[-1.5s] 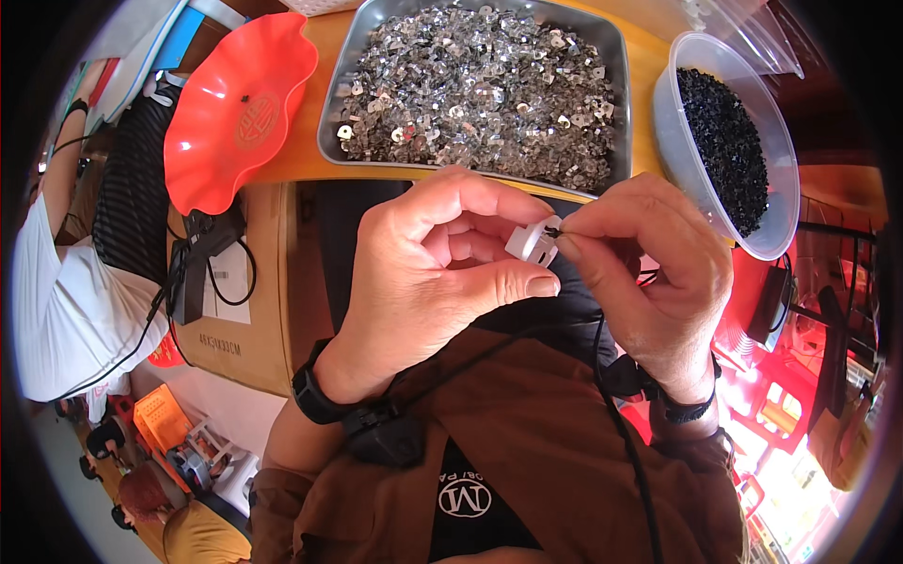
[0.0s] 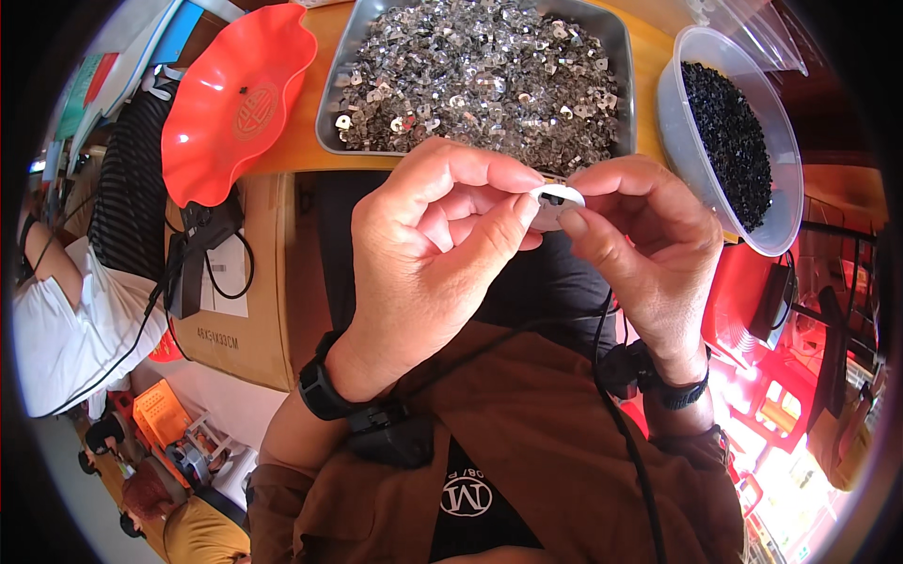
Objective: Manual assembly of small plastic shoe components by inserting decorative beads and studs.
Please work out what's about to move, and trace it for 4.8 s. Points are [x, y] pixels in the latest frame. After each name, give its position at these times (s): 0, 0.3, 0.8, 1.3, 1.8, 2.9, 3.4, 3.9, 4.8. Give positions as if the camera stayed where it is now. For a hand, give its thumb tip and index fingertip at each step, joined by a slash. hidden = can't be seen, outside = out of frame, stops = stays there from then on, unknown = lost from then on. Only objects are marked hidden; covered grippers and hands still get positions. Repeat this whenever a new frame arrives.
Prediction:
white round plastic component: [555, 203] [561, 202] [557, 208] [540, 186] [560, 206] [508, 208] [448, 213] hidden hidden
left hand: [532, 207]/[529, 182] [538, 215]/[529, 185] [525, 216]/[522, 194] [526, 208]/[520, 153] [535, 219]/[543, 182] [496, 212]/[499, 181] [435, 206]/[432, 199] [366, 201]/[372, 158] [351, 216]/[366, 198]
right hand: [573, 216]/[583, 184] [573, 217]/[588, 182] [562, 223]/[583, 199] [554, 193]/[568, 160] [568, 200]/[580, 172] [543, 219]/[548, 195] [472, 216]/[475, 198] unknown

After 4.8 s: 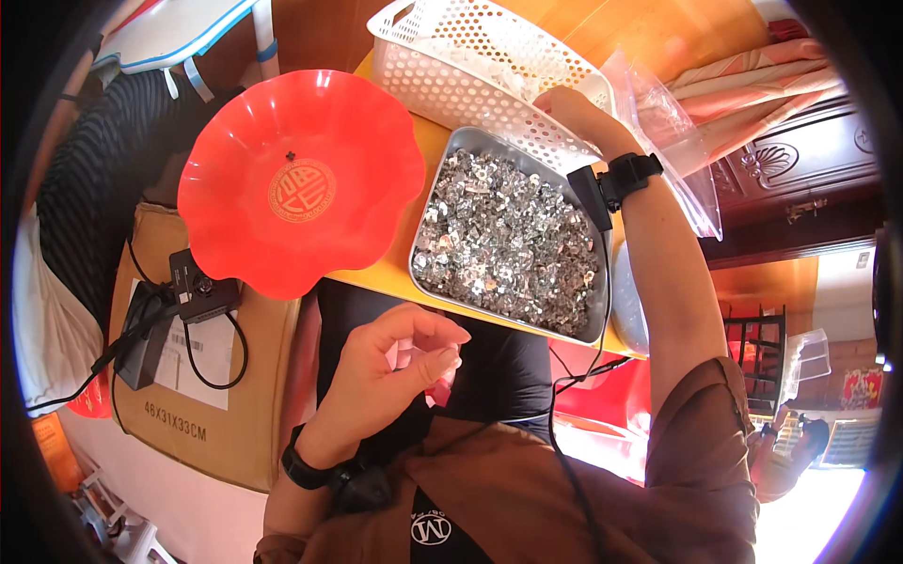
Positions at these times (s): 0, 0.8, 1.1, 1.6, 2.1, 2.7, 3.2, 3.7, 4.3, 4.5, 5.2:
white round plastic component: hidden [578, 103] [589, 286] [552, 348] [563, 361] [551, 361] [510, 327] [525, 325] [553, 346] [556, 351] [560, 365]
small metal plate: hidden hidden hidden hidden hidden hidden hidden [562, 284] [571, 347] [569, 355] [566, 364]
left hand: [456, 355]/[463, 341] [510, 363]/[512, 348] [527, 331]/[521, 293] [554, 351]/[545, 330] [555, 351]/[555, 340] [537, 362]/[545, 332] [495, 328]/[504, 301] [516, 327]/[519, 297] [543, 339]/[550, 318] [546, 341]/[553, 319] [561, 363]/[561, 343]
right hand: [538, 123]/[535, 122] [581, 108]/[586, 93] [601, 301]/[608, 261] [553, 367]/[572, 331] [554, 377]/[581, 346] [574, 364]/[595, 322] [549, 291]/[549, 284] [568, 293]/[568, 280] [582, 347]/[592, 343] [578, 352]/[590, 353] [574, 358]/[586, 357]

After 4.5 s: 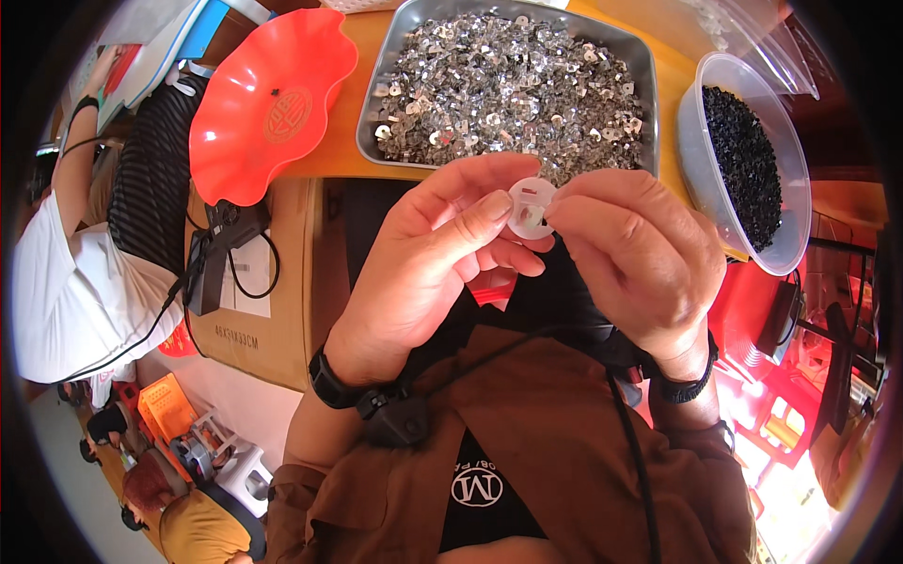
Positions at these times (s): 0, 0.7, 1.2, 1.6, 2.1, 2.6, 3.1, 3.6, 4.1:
white round plastic component: [532, 209] [551, 232] [551, 238] [559, 231] [539, 200] [513, 217] [512, 220] [537, 217] [505, 231]
small metal plate: [543, 211] [551, 229] [554, 235] [557, 234] [537, 204] [536, 209] [536, 214] [535, 218] hidden
left hand: [496, 191]/[530, 166] [539, 226]/[558, 202] [550, 242]/[559, 194] [553, 248]/[561, 193] [534, 215]/[535, 172] [506, 211]/[508, 189] [508, 217]/[510, 194] [491, 194]/[528, 175] [501, 221]/[512, 197]
right hand: [571, 211]/[570, 204] [575, 222]/[574, 214] [581, 230]/[587, 223] [579, 241]/[590, 238] [571, 230]/[562, 202] [545, 229]/[555, 187] [542, 233]/[546, 215] [561, 224]/[569, 200] [745, 208]/[749, 190]

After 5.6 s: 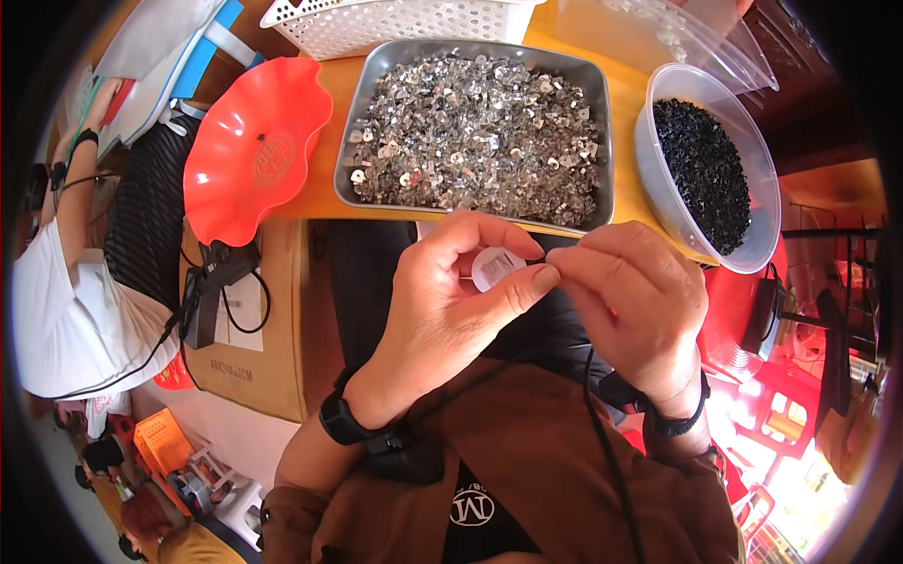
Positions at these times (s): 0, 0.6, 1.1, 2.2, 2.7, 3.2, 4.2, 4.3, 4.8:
white round plastic component: [498, 269] [507, 285] [505, 249] [517, 264] [517, 252] [523, 269] [542, 256] [544, 256] [511, 246]
small black plastic pin: [538, 262] [540, 259] [542, 251] [520, 250] [516, 244] [520, 273] hidden hidden [510, 243]
left hand: [541, 268]/[532, 256] [518, 253]/[533, 263] [493, 255]/[508, 210] [507, 266]/[516, 236] [499, 255]/[504, 225] [512, 274]/[509, 256] [505, 268]/[512, 251] [508, 266]/[514, 251] [513, 256]/[503, 224]
right hand: [580, 271]/[574, 255] [554, 270]/[559, 253] [563, 257]/[566, 247] [540, 255]/[544, 244] [536, 261]/[545, 229] [536, 268]/[551, 252] [535, 257]/[548, 239] [537, 258]/[549, 244] [533, 261]/[539, 230]

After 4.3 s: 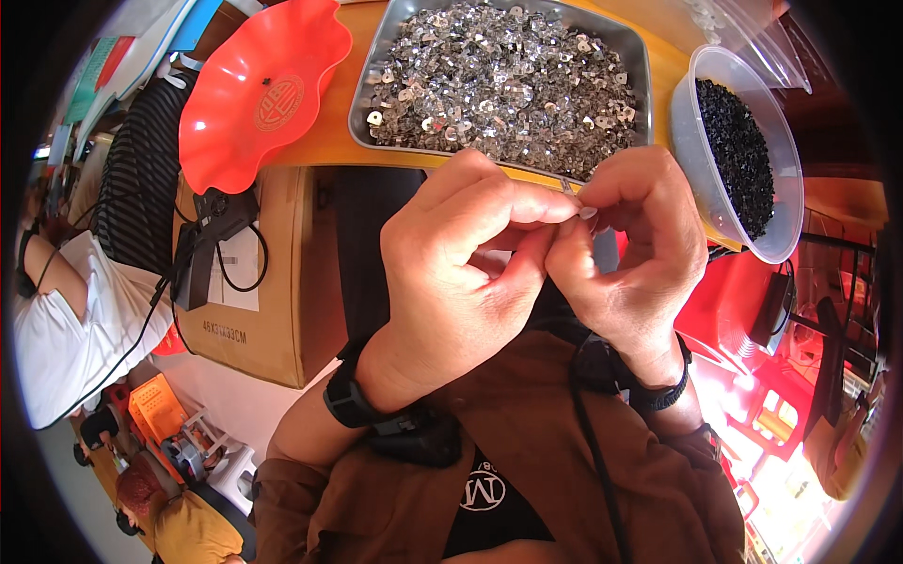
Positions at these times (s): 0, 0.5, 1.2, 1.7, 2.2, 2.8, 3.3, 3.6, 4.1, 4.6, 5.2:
white round plastic component: [587, 214] [550, 199] [520, 193] outside hidden hidden hidden hidden hidden hidden hidden
white round plastic component: hidden hidden hidden hidden hidden hidden hidden outside [513, 184] [551, 176] [490, 183]
left hand: [545, 222]/[556, 205] [555, 210]/[545, 173] [514, 198]/[505, 181] [520, 250]/[527, 194] [453, 239]/[462, 212] [461, 228]/[471, 208] [460, 215]/[474, 195] [439, 180]/[454, 156] [502, 204]/[499, 146] [532, 212]/[533, 139] [481, 205]/[487, 153]
right hand: [577, 216]/[595, 201] [571, 219]/[581, 186] [531, 206]/[540, 193] unknown

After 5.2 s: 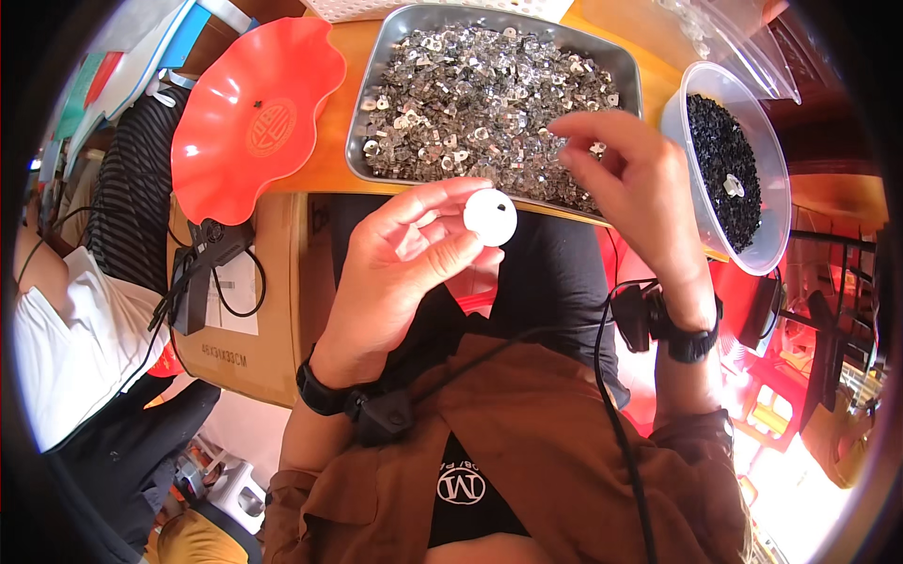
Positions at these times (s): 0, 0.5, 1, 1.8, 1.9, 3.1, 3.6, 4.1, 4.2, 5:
white round plastic component: [490, 217] [471, 210] [493, 207] [557, 236] [557, 238] [580, 276] [575, 268] [572, 253] [570, 255] [554, 240]
small metal plate: hidden hidden [555, 152] [565, 252] [565, 254] [579, 275] [569, 265] [569, 256] [566, 255] [551, 240]
left hand: [482, 240]/[485, 187] [448, 228]/[461, 180] [478, 221]/[486, 170] [538, 246]/[548, 204] [539, 247]/[549, 206] [563, 266]/[581, 243] [572, 264]/[586, 233] [567, 261]/[579, 221] [568, 261]/[580, 220] [543, 241]/[547, 200]
right hand: [571, 162]/[561, 143] [544, 139]/[533, 127] [569, 155]/[564, 144] [593, 241]/[582, 235] [595, 241]/[582, 235] [598, 258]/[598, 250] [588, 266]/[593, 254] [594, 268]/[592, 245] [597, 276]/[589, 247] [561, 273]/[583, 211]

